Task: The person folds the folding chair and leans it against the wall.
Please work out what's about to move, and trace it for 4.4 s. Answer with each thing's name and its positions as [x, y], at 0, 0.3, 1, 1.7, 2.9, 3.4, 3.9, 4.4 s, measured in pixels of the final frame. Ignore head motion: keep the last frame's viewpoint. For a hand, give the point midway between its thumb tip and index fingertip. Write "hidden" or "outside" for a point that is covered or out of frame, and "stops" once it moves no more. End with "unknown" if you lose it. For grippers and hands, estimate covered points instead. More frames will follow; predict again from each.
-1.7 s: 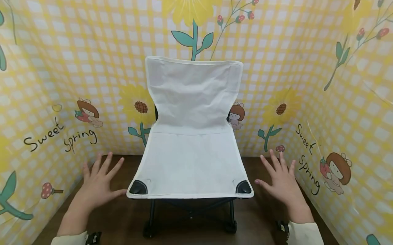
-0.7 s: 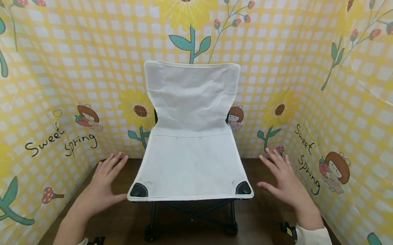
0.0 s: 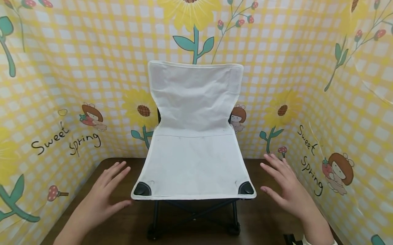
left hand: [125, 185] [124, 191] [132, 196] [137, 197] [144, 198] [145, 197] [144, 198] [145, 194]
right hand: [254, 176] [253, 183] [245, 194] [241, 195] [233, 195] [233, 195] [234, 194] [233, 191]

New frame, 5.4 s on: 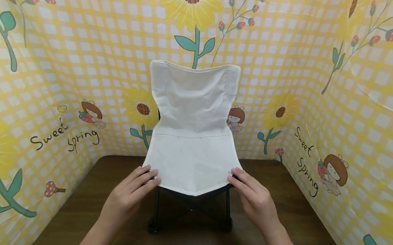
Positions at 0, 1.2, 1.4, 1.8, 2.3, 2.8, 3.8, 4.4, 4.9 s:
left hand: [148, 181] [157, 173] [160, 171] [162, 168] [165, 167] [165, 167] [167, 163] [168, 161] [173, 161]
right hand: [225, 182] [223, 173] [222, 172] [220, 170] [219, 167] [221, 167] [212, 164] [209, 163] [207, 161]

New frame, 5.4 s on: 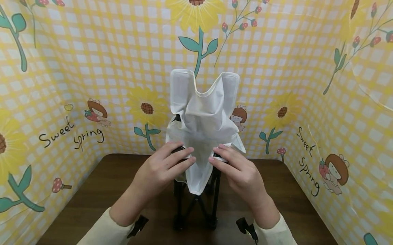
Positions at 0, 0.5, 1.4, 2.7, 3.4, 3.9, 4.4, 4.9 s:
left hand: [182, 157] [186, 156] [183, 156] [186, 153] [190, 149] [190, 150] [188, 150] [173, 147]
right hand: [209, 159] [209, 158] [209, 158] [207, 154] [205, 151] [206, 152] [207, 152] [221, 152]

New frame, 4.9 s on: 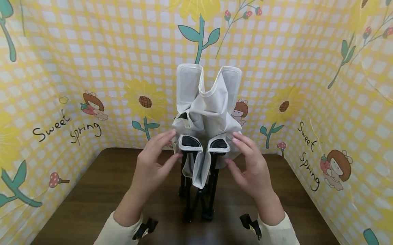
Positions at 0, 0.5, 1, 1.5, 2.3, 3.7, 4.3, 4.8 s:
left hand: [172, 144] [172, 155] [169, 163] [171, 174] [174, 184] [182, 188] stops
right hand: [223, 150] [233, 153] [239, 157] [240, 164] [223, 172] [208, 185] [207, 187] [205, 184]

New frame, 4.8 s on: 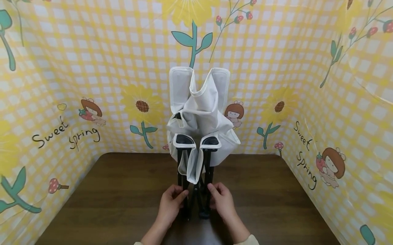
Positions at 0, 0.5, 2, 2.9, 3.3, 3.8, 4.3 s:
white fabric folding chair with black legs: [198, 135] [195, 129] [193, 118] [193, 115] [192, 113] stops
left hand: [180, 189] [179, 183] [176, 168] [177, 165] [176, 163] [175, 162] [175, 160]
right hand: [203, 185] [200, 178] [196, 166] [195, 162] [194, 161] stops

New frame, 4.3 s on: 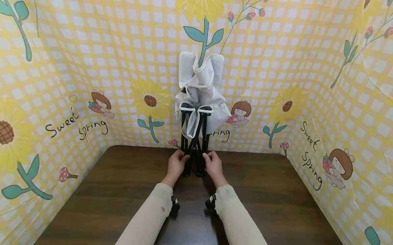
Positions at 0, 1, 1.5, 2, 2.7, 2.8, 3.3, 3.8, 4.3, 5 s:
left hand: [181, 155] [180, 152] [180, 150] [180, 150] [179, 150] [179, 150] [177, 150] [175, 155] [176, 162] [172, 173]
right hand: [199, 155] [198, 153] [198, 153] [198, 152] [198, 153] [198, 153] [199, 156] [199, 158] [201, 160] [203, 170]

